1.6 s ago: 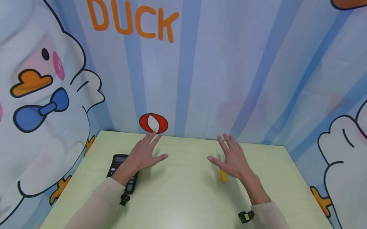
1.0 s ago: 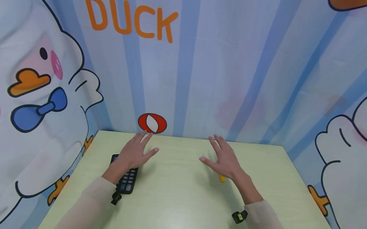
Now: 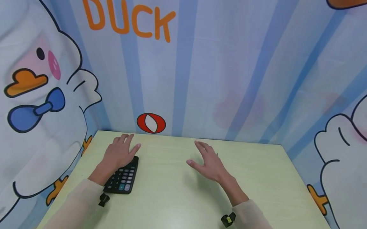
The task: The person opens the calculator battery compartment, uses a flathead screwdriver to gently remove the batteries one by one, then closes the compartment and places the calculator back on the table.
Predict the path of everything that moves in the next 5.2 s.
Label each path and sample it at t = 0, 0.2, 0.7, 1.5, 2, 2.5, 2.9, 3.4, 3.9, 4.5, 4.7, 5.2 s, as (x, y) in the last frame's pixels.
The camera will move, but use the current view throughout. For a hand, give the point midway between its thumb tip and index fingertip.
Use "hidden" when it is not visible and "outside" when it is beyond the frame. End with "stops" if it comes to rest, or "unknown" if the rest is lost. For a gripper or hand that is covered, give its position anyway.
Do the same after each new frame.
black calculator: (121, 174) (121, 174) (121, 174) (121, 174) (121, 174) (120, 174) (120, 173) (120, 173) (122, 171) (137, 160) (143, 158) (159, 153)
left hand: (139, 138) (137, 138) (129, 139) (119, 144) (117, 151) (116, 153) (117, 155) (117, 155) (119, 153) (131, 146) (136, 144) (149, 138)
right hand: (191, 148) (188, 149) (181, 153) (168, 156) (158, 161) (149, 164) (142, 167) (137, 170) (138, 166) (152, 156) (159, 154) (177, 148)

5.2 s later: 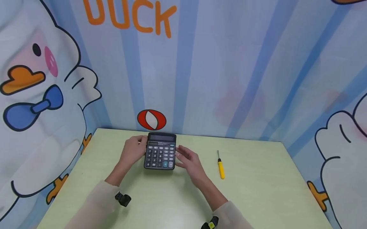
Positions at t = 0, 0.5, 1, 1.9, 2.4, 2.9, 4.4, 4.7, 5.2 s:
black calculator: (160, 151) (175, 154) (183, 160) (186, 162) (186, 162) (186, 162) (186, 162) (188, 160) (190, 156)
left hand: (149, 136) (163, 139) (171, 143) (174, 146) (176, 147) (176, 147) (176, 146) (178, 144) (179, 141)
right hand: (178, 146) (189, 148) (196, 152) (199, 155) (198, 156) (197, 156) (197, 156) (199, 154) (201, 150)

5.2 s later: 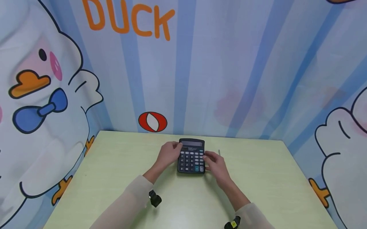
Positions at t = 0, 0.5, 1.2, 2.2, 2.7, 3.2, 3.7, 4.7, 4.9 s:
black calculator: (192, 156) (192, 156) (193, 156) (195, 150) (195, 148) (195, 146) stops
right hand: (202, 150) (203, 150) (205, 150) (209, 142) (210, 140) (211, 139) (211, 139) (207, 140) (207, 141)

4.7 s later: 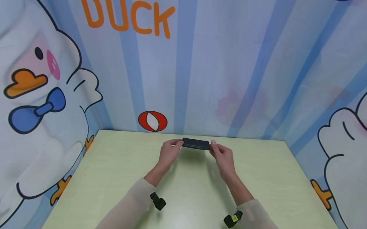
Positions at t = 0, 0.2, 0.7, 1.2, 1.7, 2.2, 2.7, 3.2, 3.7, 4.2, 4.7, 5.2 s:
black calculator: (196, 144) (197, 145) (197, 149) (196, 153) (193, 156) (192, 159) stops
left hand: (182, 139) (183, 139) (183, 142) (182, 147) (182, 148) (181, 152) (181, 154) (181, 154) (182, 153) (190, 154) (192, 155) (194, 157)
right hand: (208, 141) (207, 141) (207, 144) (207, 149) (204, 152) (204, 154) (203, 157) (203, 157) (203, 155) (198, 154) (193, 156) (191, 157)

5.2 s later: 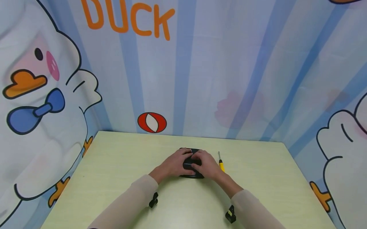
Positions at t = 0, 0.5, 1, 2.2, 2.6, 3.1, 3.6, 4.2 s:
small black battery cover: (191, 163) (191, 163) (191, 163) (191, 163) (190, 163) (191, 161) (196, 159) (202, 158)
right hand: (191, 158) (190, 159) (190, 160) (188, 160) (188, 160) (190, 159) (193, 157) (198, 155)

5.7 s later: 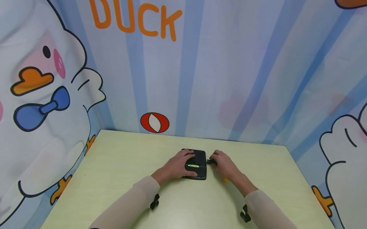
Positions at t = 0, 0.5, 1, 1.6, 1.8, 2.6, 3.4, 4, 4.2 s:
yellow-handled screwdriver: (225, 180) (225, 180) (225, 180) (225, 180) (225, 180) (225, 180) (225, 169) (222, 165) (224, 163)
right hand: (208, 159) (208, 160) (209, 160) (209, 159) (210, 159) (215, 161) (220, 164) stops

